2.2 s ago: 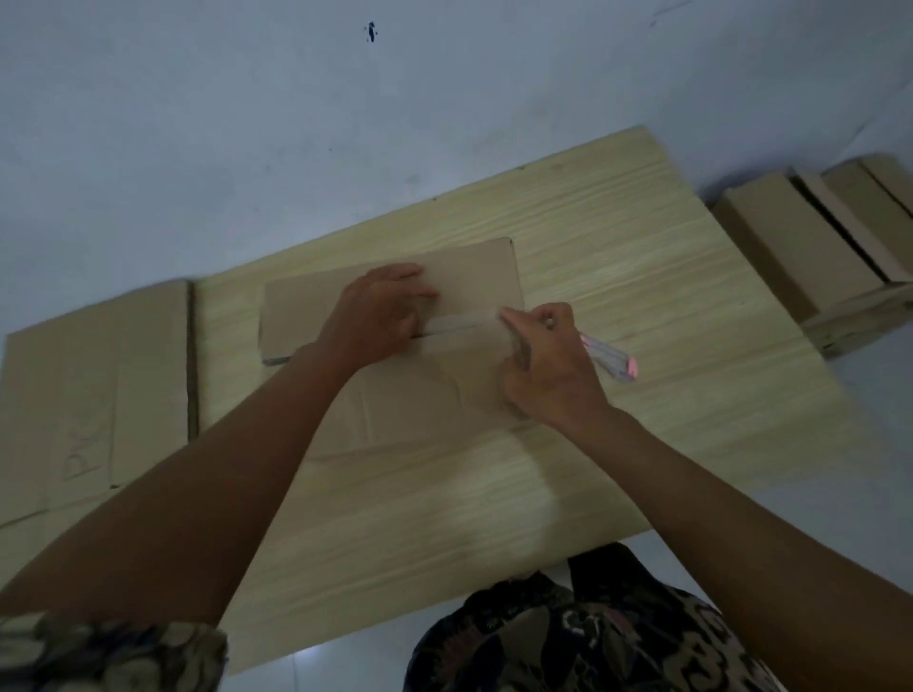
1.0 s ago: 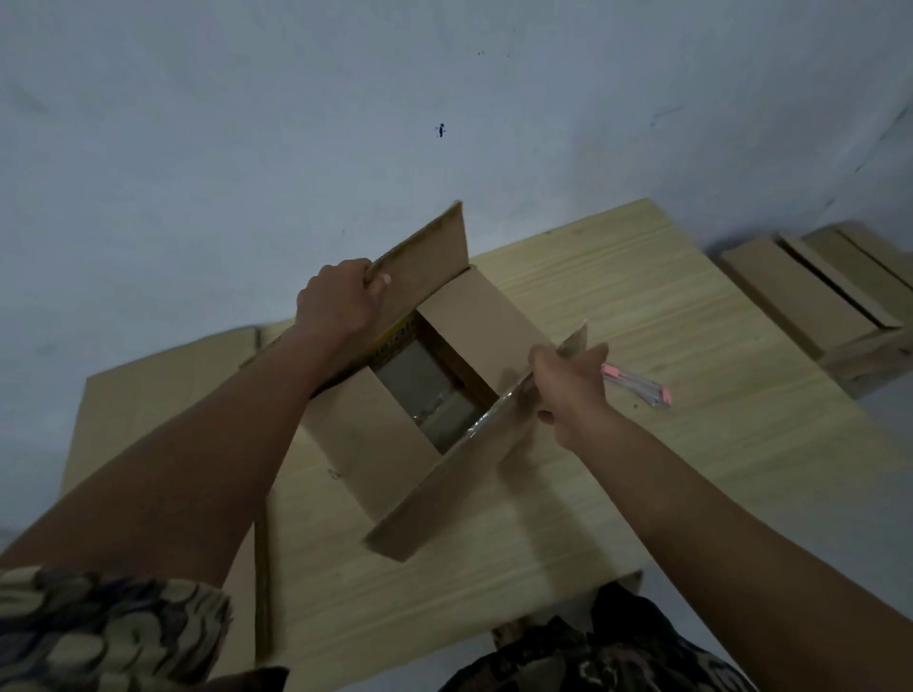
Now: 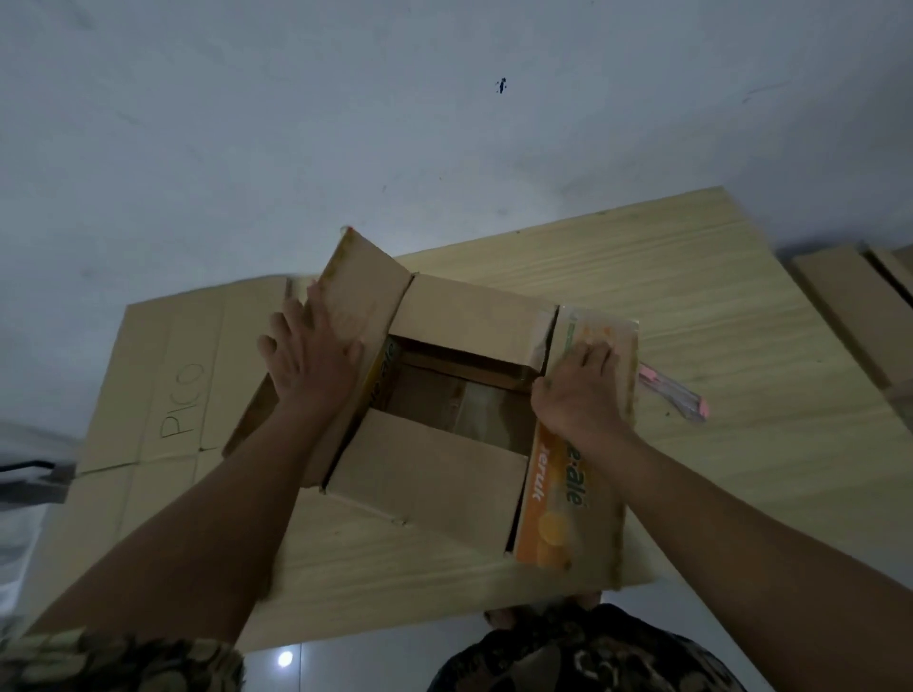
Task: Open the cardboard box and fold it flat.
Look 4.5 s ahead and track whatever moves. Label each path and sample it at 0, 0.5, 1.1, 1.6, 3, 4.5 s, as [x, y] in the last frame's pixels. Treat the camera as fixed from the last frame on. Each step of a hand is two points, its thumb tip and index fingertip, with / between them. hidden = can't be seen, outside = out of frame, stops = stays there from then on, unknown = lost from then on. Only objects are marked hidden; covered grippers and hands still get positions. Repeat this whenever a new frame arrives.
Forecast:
cardboard box with orange ale-ale print inside: [449, 411] [458, 416] [456, 403] [465, 399] [460, 362] [481, 321]
left hand: [360, 339]/[308, 288] [390, 366]/[381, 381] [391, 347]/[392, 360] [403, 333]/[406, 335] [292, 398]/[276, 389] [526, 495]/[544, 347]
right hand: [539, 373]/[591, 339] [543, 369]/[567, 330] [533, 272]/[542, 250] [511, 282]/[563, 230] [575, 329]/[577, 322] [600, 288]/[614, 304]

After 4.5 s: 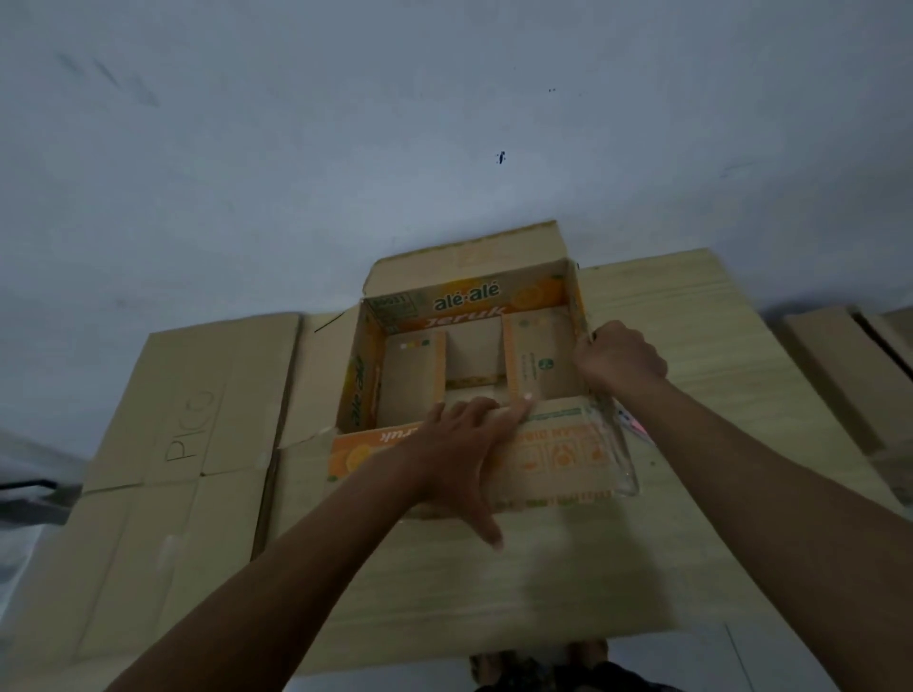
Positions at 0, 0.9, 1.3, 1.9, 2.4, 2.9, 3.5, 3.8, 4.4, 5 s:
cardboard box with orange ale-ale print inside: [471, 364] [440, 359] [427, 406] [397, 398] [405, 418] [391, 420] [389, 427] [385, 427] [390, 482] [405, 456]
left hand: [503, 533]/[526, 391] [414, 273]/[425, 285] [367, 286]/[389, 299] [336, 283]/[326, 302] [423, 403]/[399, 333] [438, 489]/[428, 391] [449, 478]/[435, 389] [448, 487]/[444, 393] [404, 453]/[384, 392] [406, 282]/[360, 301]
right hand: [583, 339]/[598, 354] [511, 331]/[523, 338] [500, 339]/[527, 336] [476, 346]/[464, 358] [478, 337]/[489, 338] [474, 442]/[452, 439] [539, 470]/[509, 500] [542, 467]/[489, 468] [483, 457]/[495, 470] [472, 385]/[472, 408]

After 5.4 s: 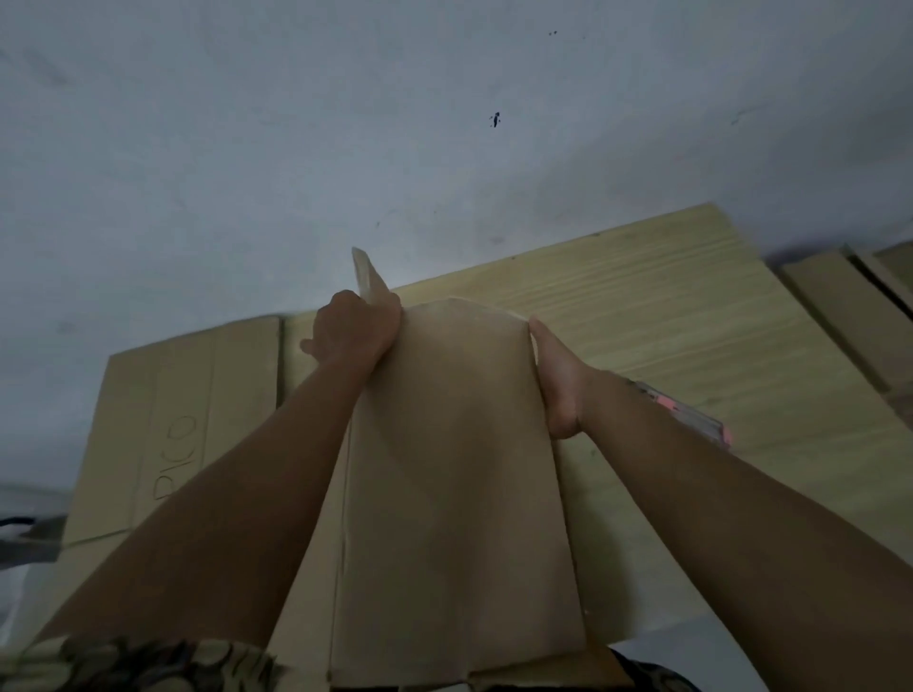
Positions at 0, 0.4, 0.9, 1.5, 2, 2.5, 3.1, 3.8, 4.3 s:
cardboard box with orange ale-ale print inside: [442, 485] [432, 492] [409, 491] [446, 528] [445, 577] [414, 554] [355, 470] [282, 455] [236, 470]
left hand: [384, 291]/[366, 316] [354, 290]/[357, 306] [318, 276]/[319, 285] [363, 379]/[329, 320] [386, 463]/[291, 427] [344, 455]/[292, 438] [423, 494]/[414, 406] [180, 446]/[203, 397] [139, 393]/[175, 397]
right hand: [514, 317]/[480, 375] [494, 364]/[489, 386] [523, 306]/[516, 315] [497, 374]/[521, 330] [507, 459]/[562, 416] [481, 475]/[499, 472] [443, 349]/[434, 364] [389, 402]/[440, 422] [359, 419]/[389, 435]

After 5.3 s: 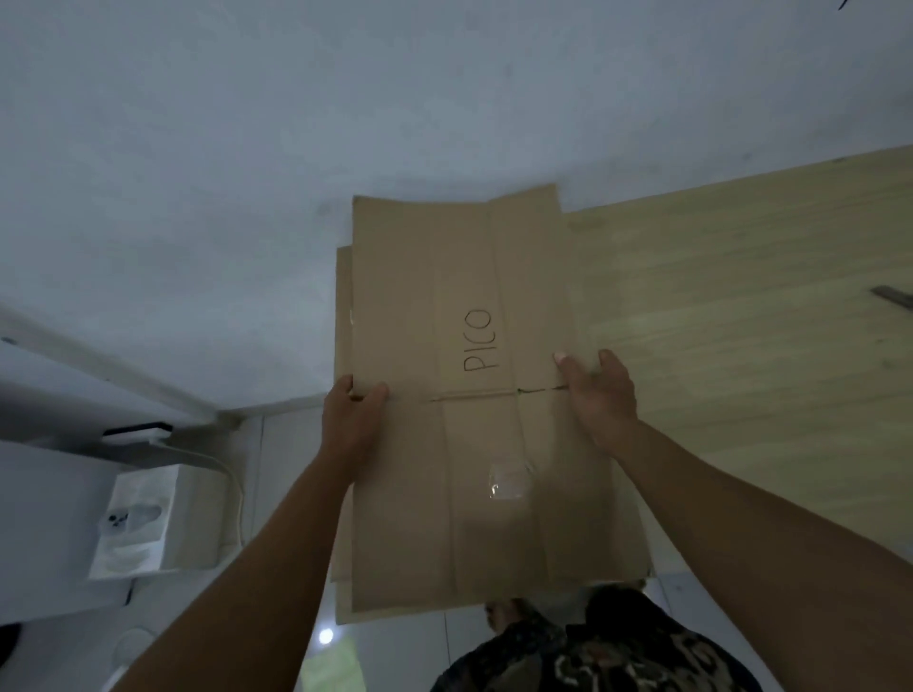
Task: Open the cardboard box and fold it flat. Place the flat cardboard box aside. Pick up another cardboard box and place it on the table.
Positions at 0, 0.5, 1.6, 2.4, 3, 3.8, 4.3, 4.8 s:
cardboard box with orange ale-ale print inside: [471, 397] [449, 393] [693, 370] stops
left hand: [387, 383]/[382, 391] [376, 392]/[345, 401] [469, 345]/[440, 315] outside outside outside outside outside
right hand: [558, 350]/[589, 355] [528, 361]/[557, 369] [543, 341]/[567, 307] outside outside outside outside outside

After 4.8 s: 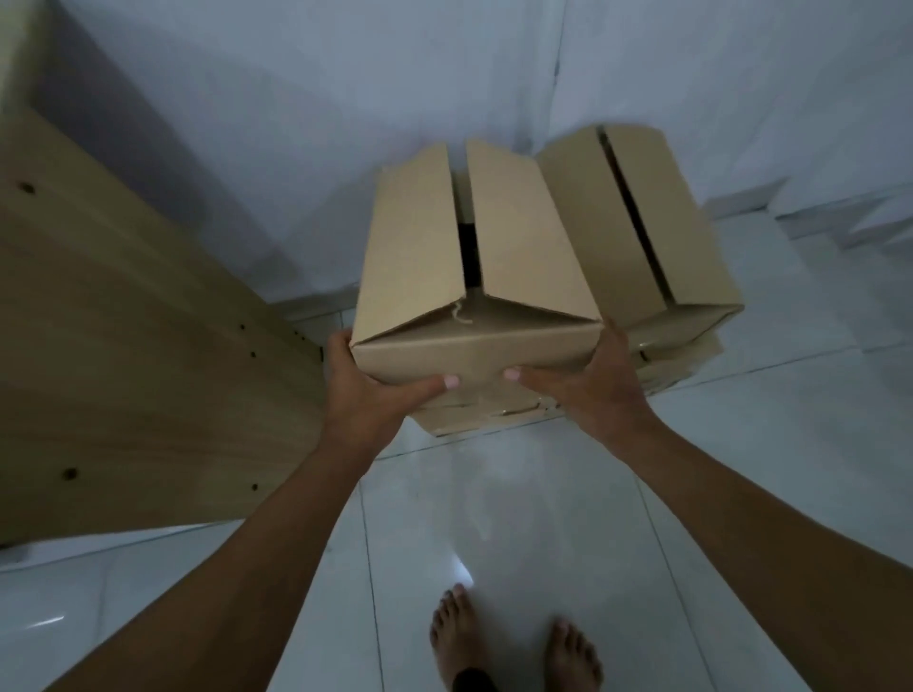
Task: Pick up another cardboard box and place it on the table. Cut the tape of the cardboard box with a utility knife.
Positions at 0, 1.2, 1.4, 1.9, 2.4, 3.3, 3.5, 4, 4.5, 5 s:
plain taped cardboard box marked PICO: [471, 264] hidden hidden outside outside outside outside outside outside outside

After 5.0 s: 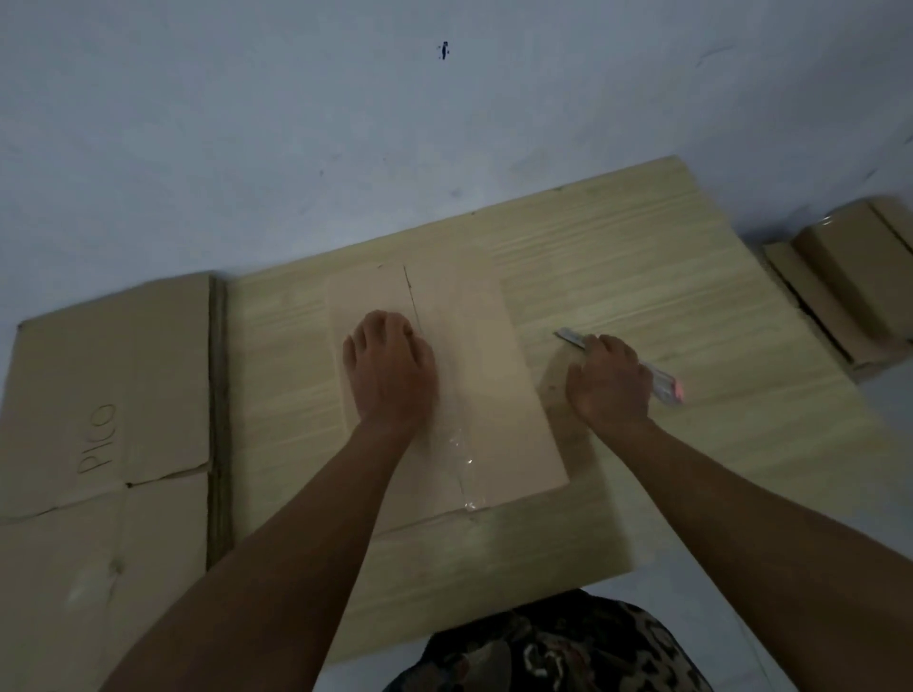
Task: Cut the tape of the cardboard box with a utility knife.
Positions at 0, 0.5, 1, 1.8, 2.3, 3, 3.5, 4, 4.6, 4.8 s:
plain taped cardboard box marked PICO: [445, 382] [447, 384] [449, 390] [451, 393] [457, 401] [452, 396] [455, 399] [451, 392] [450, 395] [445, 389]
pink and clear utility knife: [622, 364] [596, 370] [491, 249] [445, 307] [440, 304] [437, 306] [445, 316] [453, 324] [465, 352] [467, 354]
left hand: [413, 345]/[406, 338] [414, 326]/[407, 307] [405, 290]/[376, 258] [387, 277]/[379, 274] [388, 285]/[383, 275] [388, 281]/[383, 278] [390, 285]/[383, 277] [395, 305]/[387, 284] [397, 314]/[387, 288] [409, 345]/[398, 316]
right hand: [579, 369]/[590, 344] [585, 365]/[583, 353] [484, 231]/[480, 261] [424, 291]/[423, 293] [422, 290]/[422, 300] [403, 284]/[413, 290] [425, 307]/[423, 304] [443, 320]/[437, 316] [460, 349]/[457, 352] [451, 344]/[453, 363]

